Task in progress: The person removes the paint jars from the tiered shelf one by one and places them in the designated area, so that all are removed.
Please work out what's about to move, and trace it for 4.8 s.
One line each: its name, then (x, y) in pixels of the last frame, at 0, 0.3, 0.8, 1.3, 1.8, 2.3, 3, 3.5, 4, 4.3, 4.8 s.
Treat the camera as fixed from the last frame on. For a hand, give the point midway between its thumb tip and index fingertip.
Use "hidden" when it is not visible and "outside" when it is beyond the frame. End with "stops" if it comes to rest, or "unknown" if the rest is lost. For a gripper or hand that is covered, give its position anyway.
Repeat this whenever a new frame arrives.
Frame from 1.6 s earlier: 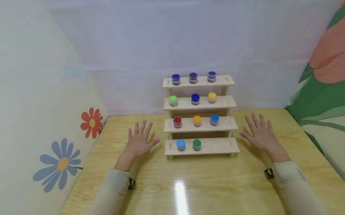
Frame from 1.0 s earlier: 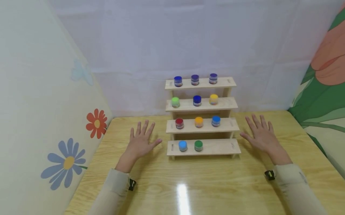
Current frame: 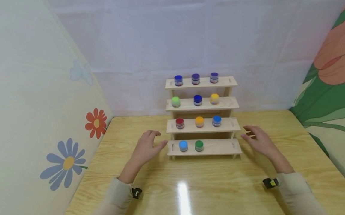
light blue paint jar: (183, 146) (183, 146) (183, 146) (183, 146) (183, 146) (183, 146) (183, 145) (174, 145) (164, 143) (161, 140) (160, 135)
left hand: (153, 137) (156, 140) (161, 142) (165, 143) (170, 144) (172, 143) (174, 144) (166, 143) (156, 141) (152, 139) (152, 134)
right hand: (230, 130) (229, 131) (227, 135) (226, 137) (225, 140) stops

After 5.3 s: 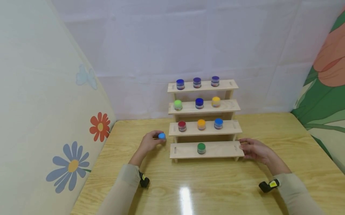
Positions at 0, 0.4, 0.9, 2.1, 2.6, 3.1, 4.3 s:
dark green paint jar: (201, 148) (201, 148) (201, 148) (201, 148) (201, 148) (201, 148) (191, 147)
left hand: (153, 135) (153, 135) (150, 133) (179, 143) (189, 145) (191, 146) (182, 146)

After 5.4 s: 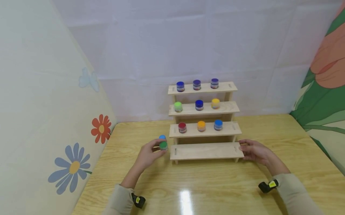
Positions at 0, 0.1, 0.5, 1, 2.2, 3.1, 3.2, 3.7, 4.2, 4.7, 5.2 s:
dark green paint jar: (163, 146) (161, 145) (156, 144) (153, 142) stops
left hand: (155, 144) (154, 144) (149, 142) (145, 140) (144, 138) (153, 129) (155, 129) (166, 128) (171, 126) stops

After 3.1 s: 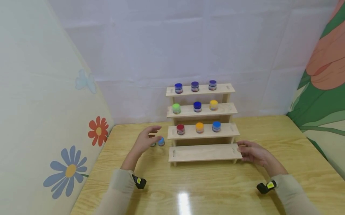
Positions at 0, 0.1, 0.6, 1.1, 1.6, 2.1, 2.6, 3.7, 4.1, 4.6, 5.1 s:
red paint jar: (181, 130) (181, 130) (181, 130) (181, 130) (180, 129) (179, 129) (170, 129) (145, 135) (141, 138) (141, 139) (141, 141)
left hand: (151, 131) (153, 130) (164, 130) (169, 128) (171, 128) (170, 128) (162, 128) (137, 133) (133, 135) (133, 137) (133, 140)

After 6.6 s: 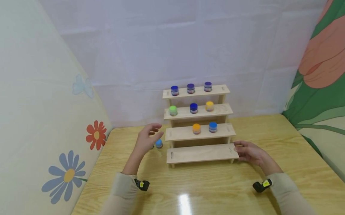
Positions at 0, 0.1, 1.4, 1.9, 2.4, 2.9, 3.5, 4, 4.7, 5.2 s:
orange paint jar: (197, 129) (197, 129) (197, 129) (196, 128) (197, 129) (193, 129) (175, 135) (159, 143) (157, 152) (158, 154)
left hand: (152, 128) (156, 128) (184, 125) (186, 125) (187, 127) (184, 128) (166, 134) (152, 142) (149, 150) (150, 153)

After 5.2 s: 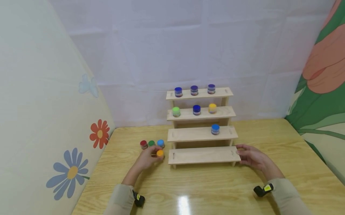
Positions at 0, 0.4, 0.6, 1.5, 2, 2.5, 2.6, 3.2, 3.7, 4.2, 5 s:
medium blue paint jar: (216, 130) (216, 130) (216, 130) (216, 130) (216, 130) (216, 130) (216, 130) (216, 130) (215, 129) (215, 129) (206, 131)
left hand: (152, 153) (152, 153) (152, 153) (159, 137) (175, 131) (188, 126) (190, 125) (202, 125) (206, 127) (206, 128) (198, 131)

